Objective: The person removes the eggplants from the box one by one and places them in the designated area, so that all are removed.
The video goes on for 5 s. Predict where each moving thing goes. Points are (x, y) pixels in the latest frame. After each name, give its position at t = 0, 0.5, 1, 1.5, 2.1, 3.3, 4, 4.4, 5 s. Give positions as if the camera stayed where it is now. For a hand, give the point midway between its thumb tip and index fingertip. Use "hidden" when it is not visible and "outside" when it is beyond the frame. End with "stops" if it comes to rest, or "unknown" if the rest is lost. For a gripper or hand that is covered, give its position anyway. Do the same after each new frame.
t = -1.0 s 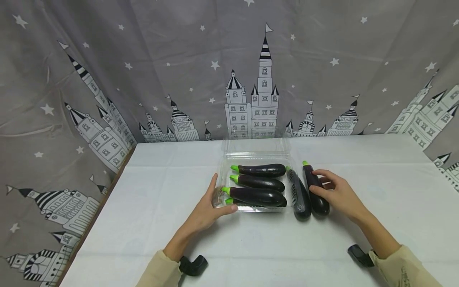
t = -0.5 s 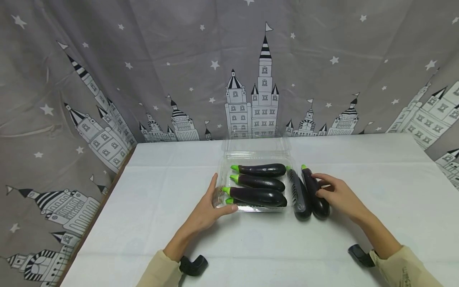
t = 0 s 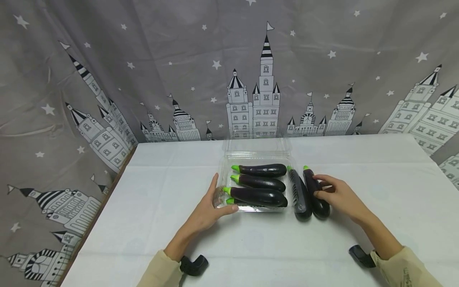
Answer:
dark purple eggplant: (316, 194) (316, 196) (319, 191) (326, 188) stops
dark purple eggplant: (256, 196) (256, 196) (256, 196) (256, 196) (256, 196) (256, 196) (256, 190) stops
right hand: (304, 184) (305, 183) (309, 179) (313, 173) (304, 172) (249, 179) (242, 185) (244, 189) (245, 190)

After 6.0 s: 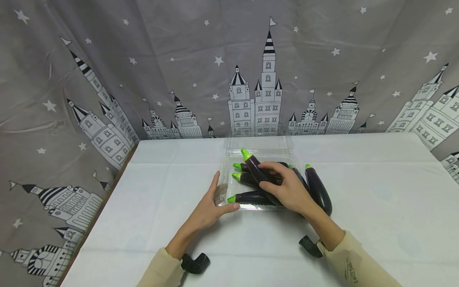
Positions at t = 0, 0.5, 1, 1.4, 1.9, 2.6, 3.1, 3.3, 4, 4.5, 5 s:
dark purple eggplant: (263, 178) (272, 172) (276, 174) (279, 175) (286, 178) (318, 182) (337, 189) (338, 190) stops
right hand: (250, 175) (258, 168) (264, 170) (266, 170) (272, 172) (305, 171) (322, 177) (323, 179) (322, 183) stops

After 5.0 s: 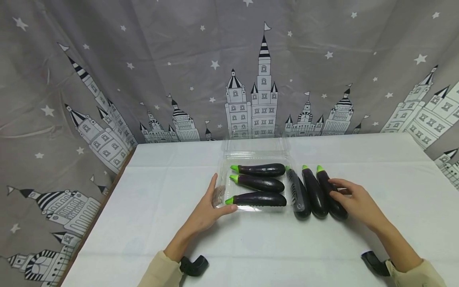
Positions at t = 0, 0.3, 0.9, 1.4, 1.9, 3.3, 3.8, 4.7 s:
right hand: (319, 186) (320, 185) (325, 177) (326, 177) (312, 178) (254, 184) (245, 189) (243, 197)

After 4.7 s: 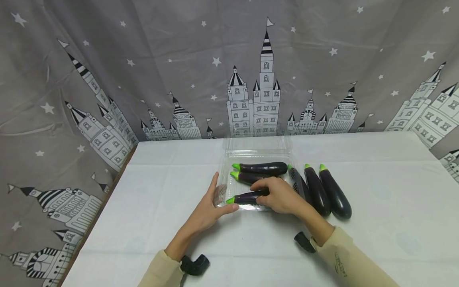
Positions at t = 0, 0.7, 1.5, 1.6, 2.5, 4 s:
dark purple eggplant: (256, 198) (256, 198) (257, 188) (257, 188) (260, 182) (268, 175)
right hand: (245, 196) (245, 198) (247, 184) (248, 182) (251, 178) (258, 170)

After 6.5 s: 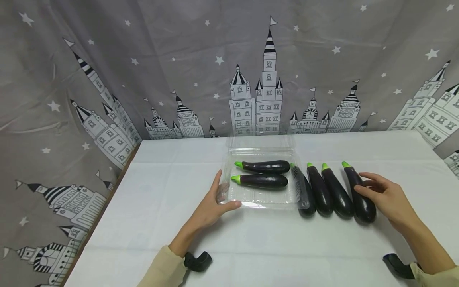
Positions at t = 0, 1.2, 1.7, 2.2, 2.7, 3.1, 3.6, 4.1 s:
right hand: (347, 180) (348, 187) (346, 190) (353, 185) (356, 183) (350, 180) (322, 175) (279, 177)

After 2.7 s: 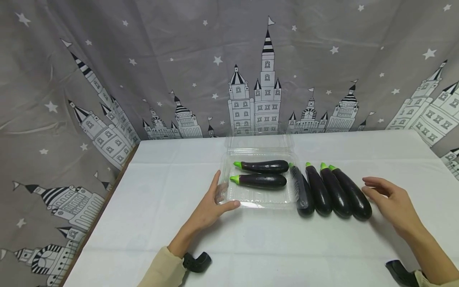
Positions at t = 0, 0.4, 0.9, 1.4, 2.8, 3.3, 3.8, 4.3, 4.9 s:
right hand: (354, 182) (348, 179) (320, 175) (278, 177) (247, 177) (246, 183) (247, 181) (246, 179) (246, 172)

